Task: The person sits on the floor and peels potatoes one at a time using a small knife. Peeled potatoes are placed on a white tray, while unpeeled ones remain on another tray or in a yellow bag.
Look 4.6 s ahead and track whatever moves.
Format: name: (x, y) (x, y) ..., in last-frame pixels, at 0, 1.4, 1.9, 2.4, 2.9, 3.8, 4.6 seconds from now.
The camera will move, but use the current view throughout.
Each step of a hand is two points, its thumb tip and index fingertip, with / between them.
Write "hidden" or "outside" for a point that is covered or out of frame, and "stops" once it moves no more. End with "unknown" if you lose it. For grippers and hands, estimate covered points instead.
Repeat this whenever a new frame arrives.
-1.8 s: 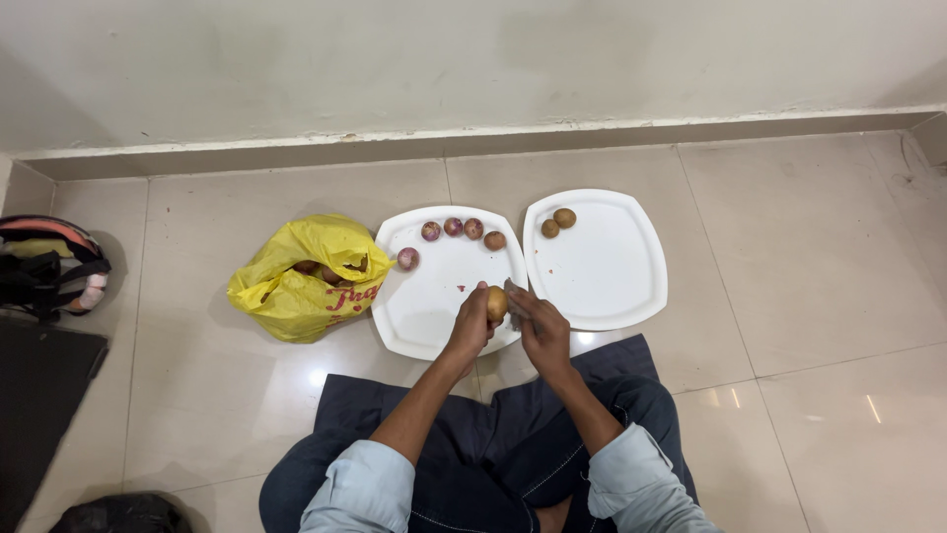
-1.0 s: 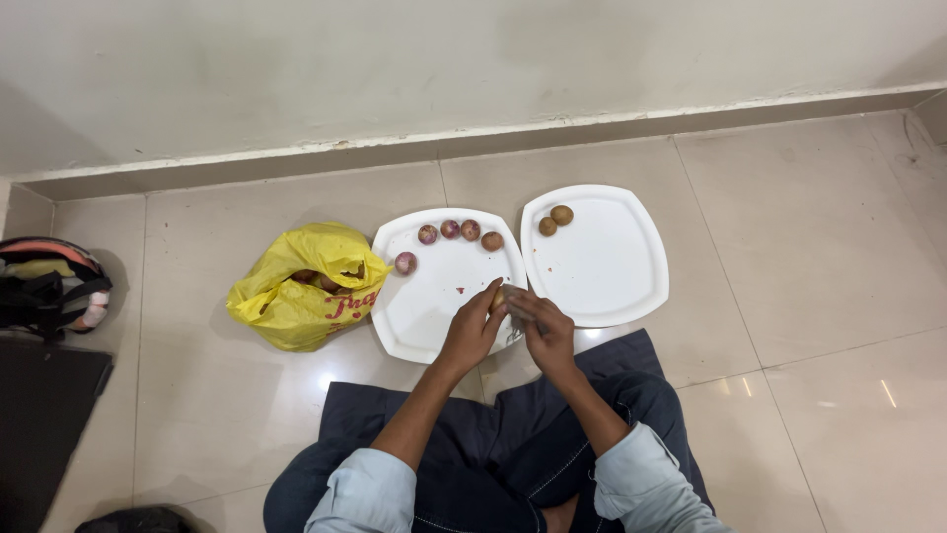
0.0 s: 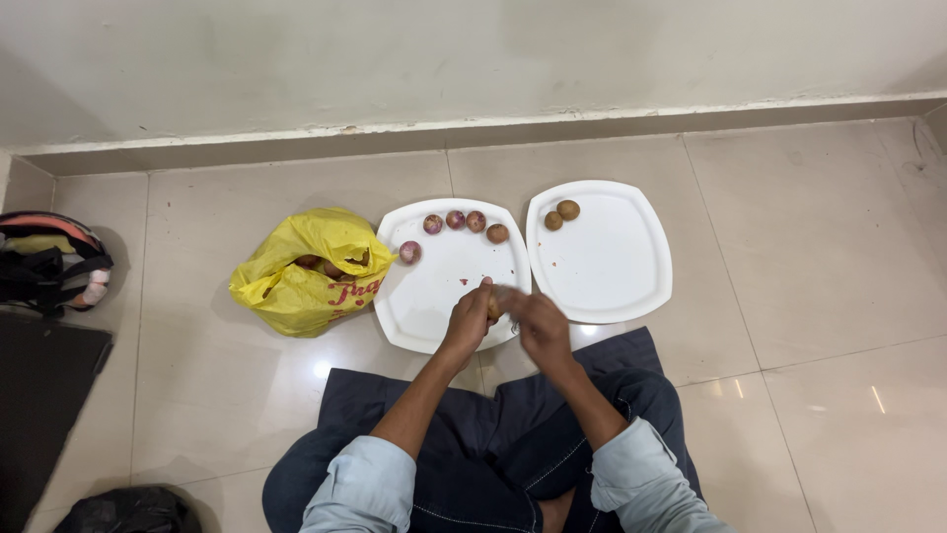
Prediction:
small grey scraping tool: (502, 298) (513, 298) (508, 299) (491, 309) (498, 307) (504, 300) (489, 312)
right hand: (526, 316)/(504, 301) (529, 312)/(515, 287) (520, 315)/(508, 293) (509, 323)/(491, 312) (515, 320)/(501, 299) (520, 318)/(503, 300) (507, 325)/(491, 313)

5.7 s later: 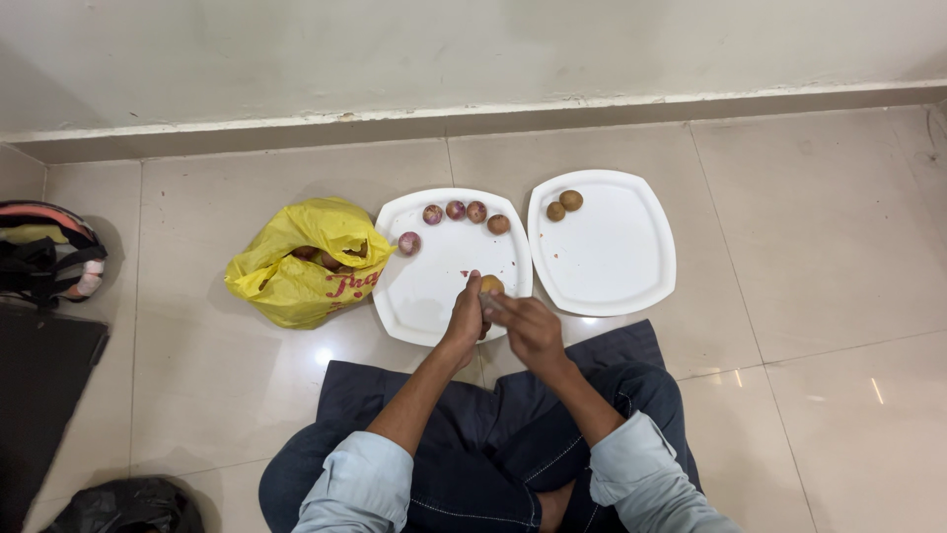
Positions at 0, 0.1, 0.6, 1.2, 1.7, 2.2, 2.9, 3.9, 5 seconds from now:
small grey scraping tool: (488, 303) (507, 292) (514, 291) (519, 286) (515, 286) (485, 298) (485, 301) (505, 295) (504, 288)
left hand: (472, 274)/(493, 301) (478, 274)/(493, 302) (492, 279)/(502, 277) (512, 294)/(502, 266) (496, 278)/(504, 287) (475, 274)/(496, 295) (475, 272)/(499, 300) (475, 273)/(494, 300) (476, 274)/(499, 286)
right hand: (510, 316)/(492, 307) (521, 306)/(508, 289) (529, 308)/(517, 282) (528, 295)/(522, 273) (525, 293)/(516, 274) (510, 313)/(491, 304) (507, 313)/(489, 303) (517, 310)/(501, 293) (523, 307)/(506, 287)

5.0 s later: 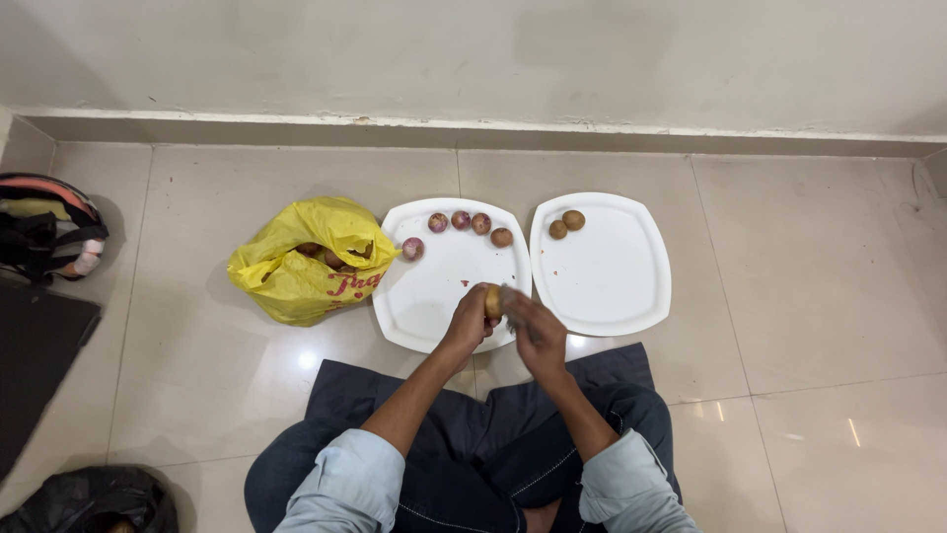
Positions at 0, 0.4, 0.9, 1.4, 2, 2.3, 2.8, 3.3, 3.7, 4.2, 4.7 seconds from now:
brown potato: (493, 301) (491, 299) (492, 304) (495, 300) (496, 300) (498, 299) (507, 297) (506, 298) (515, 301) (492, 301) (509, 324)
small grey scraping tool: (507, 301) (504, 302) (492, 305) (511, 292) (499, 302) (494, 306) (525, 295) (520, 298) (528, 297) (502, 304) (529, 328)
left hand: (482, 284)/(502, 298) (480, 278)/(496, 300) (486, 286)/(497, 311) (482, 283)/(495, 312) (484, 287)/(507, 308) (484, 285)/(502, 316) (500, 291)/(507, 288) (514, 312)/(508, 279) (514, 319)/(512, 282) (492, 291)/(502, 294) (498, 318)/(518, 323)
right hand: (524, 321)/(510, 299) (519, 319)/(507, 299) (508, 323)/(494, 309) (522, 316)/(513, 292) (514, 324)/(497, 310) (510, 326)/(495, 311) (529, 313)/(524, 288) (534, 315)/(525, 294) (534, 310)/(529, 289) (519, 324)/(504, 306) (538, 354)/(532, 333)

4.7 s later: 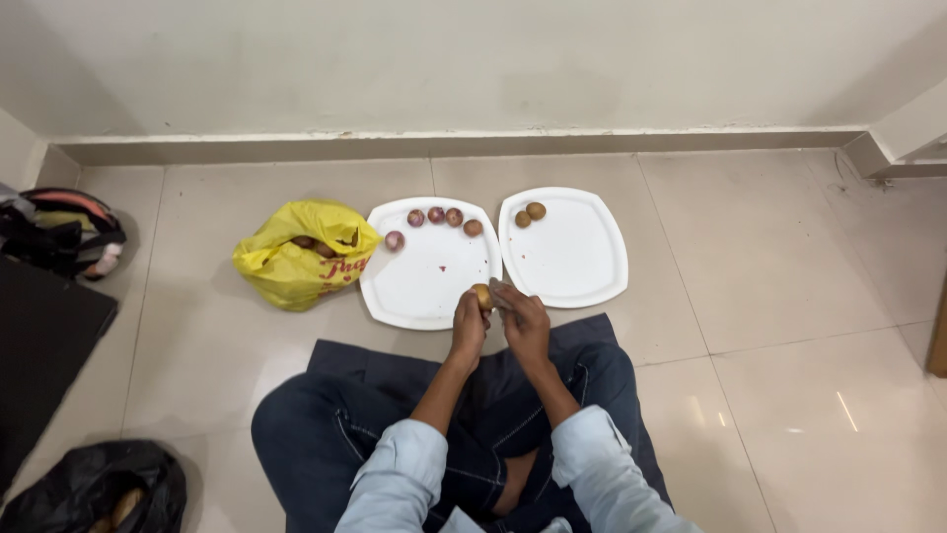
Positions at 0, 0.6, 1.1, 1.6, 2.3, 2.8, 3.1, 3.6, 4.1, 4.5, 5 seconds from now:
small grey scraping tool: (496, 292) (493, 306) (480, 310) (494, 305) (499, 305) (490, 298) (482, 294) (491, 285) (483, 285) (494, 285) (490, 290)
left hand: (470, 291)/(490, 297) (461, 300)/(477, 309) (463, 292)/(475, 301) (470, 296)/(480, 298) (480, 301)/(478, 289) (481, 306)/(474, 284) (480, 305)/(478, 279) (480, 293)/(478, 274) (471, 280)/(482, 286) (469, 278)/(483, 286) (468, 275)/(481, 299)
right hand: (505, 314)/(498, 294) (501, 320)/(495, 296) (496, 324)/(484, 309) (502, 316)/(494, 294) (505, 316)/(493, 290) (505, 310)/(493, 289) (499, 311)/(484, 294) (503, 301)/(490, 279) stops

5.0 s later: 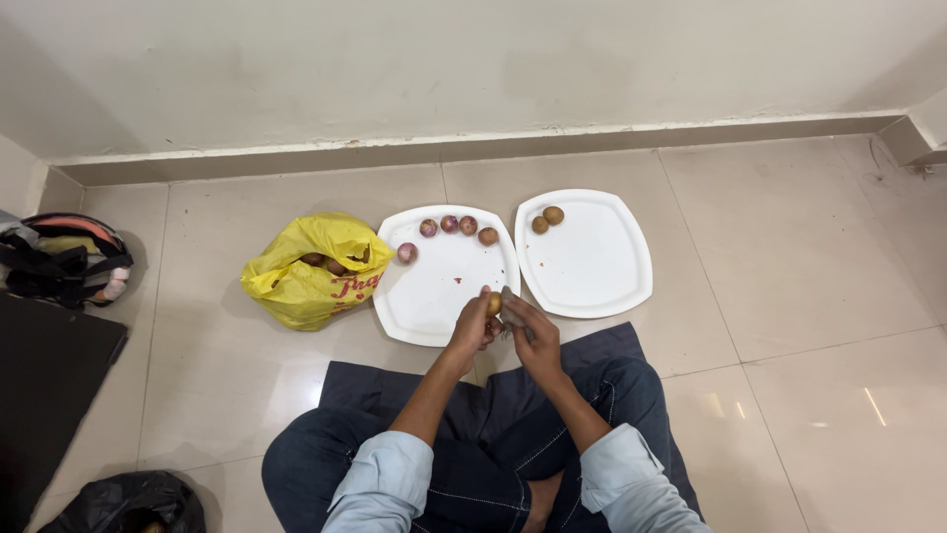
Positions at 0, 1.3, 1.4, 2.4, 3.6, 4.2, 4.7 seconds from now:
right hand: (518, 323)/(508, 299) (516, 328)/(498, 306) (516, 325)/(502, 303) (519, 327)/(502, 302) (520, 321)/(514, 297) (525, 323)/(512, 296) (517, 332)/(497, 316)

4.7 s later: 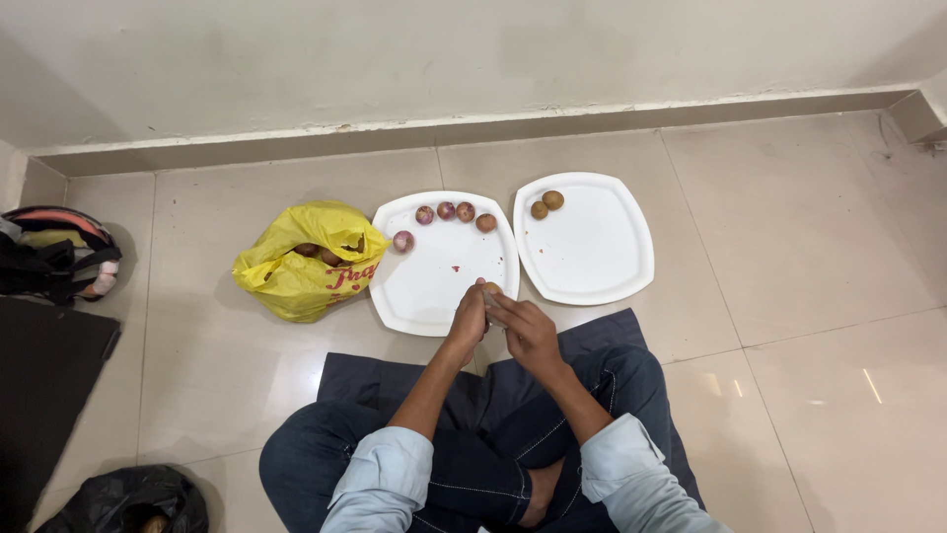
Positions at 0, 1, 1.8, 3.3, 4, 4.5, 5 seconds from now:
small grey scraping tool: (490, 302) (502, 300) (489, 298) (495, 291) (496, 292) (497, 294) (515, 286)
left hand: (478, 282)/(497, 303) (471, 281)/(492, 285) (476, 278)/(492, 300) (474, 271)/(493, 300) (474, 272)/(491, 286) (473, 276)/(491, 287) (504, 296)/(495, 271)
right hand: (514, 317)/(493, 301) (518, 313)/(500, 292) (510, 317)/(490, 298) (511, 311)/(494, 290) (508, 309)/(499, 285) (509, 309)/(499, 285) (521, 301)/(516, 276)

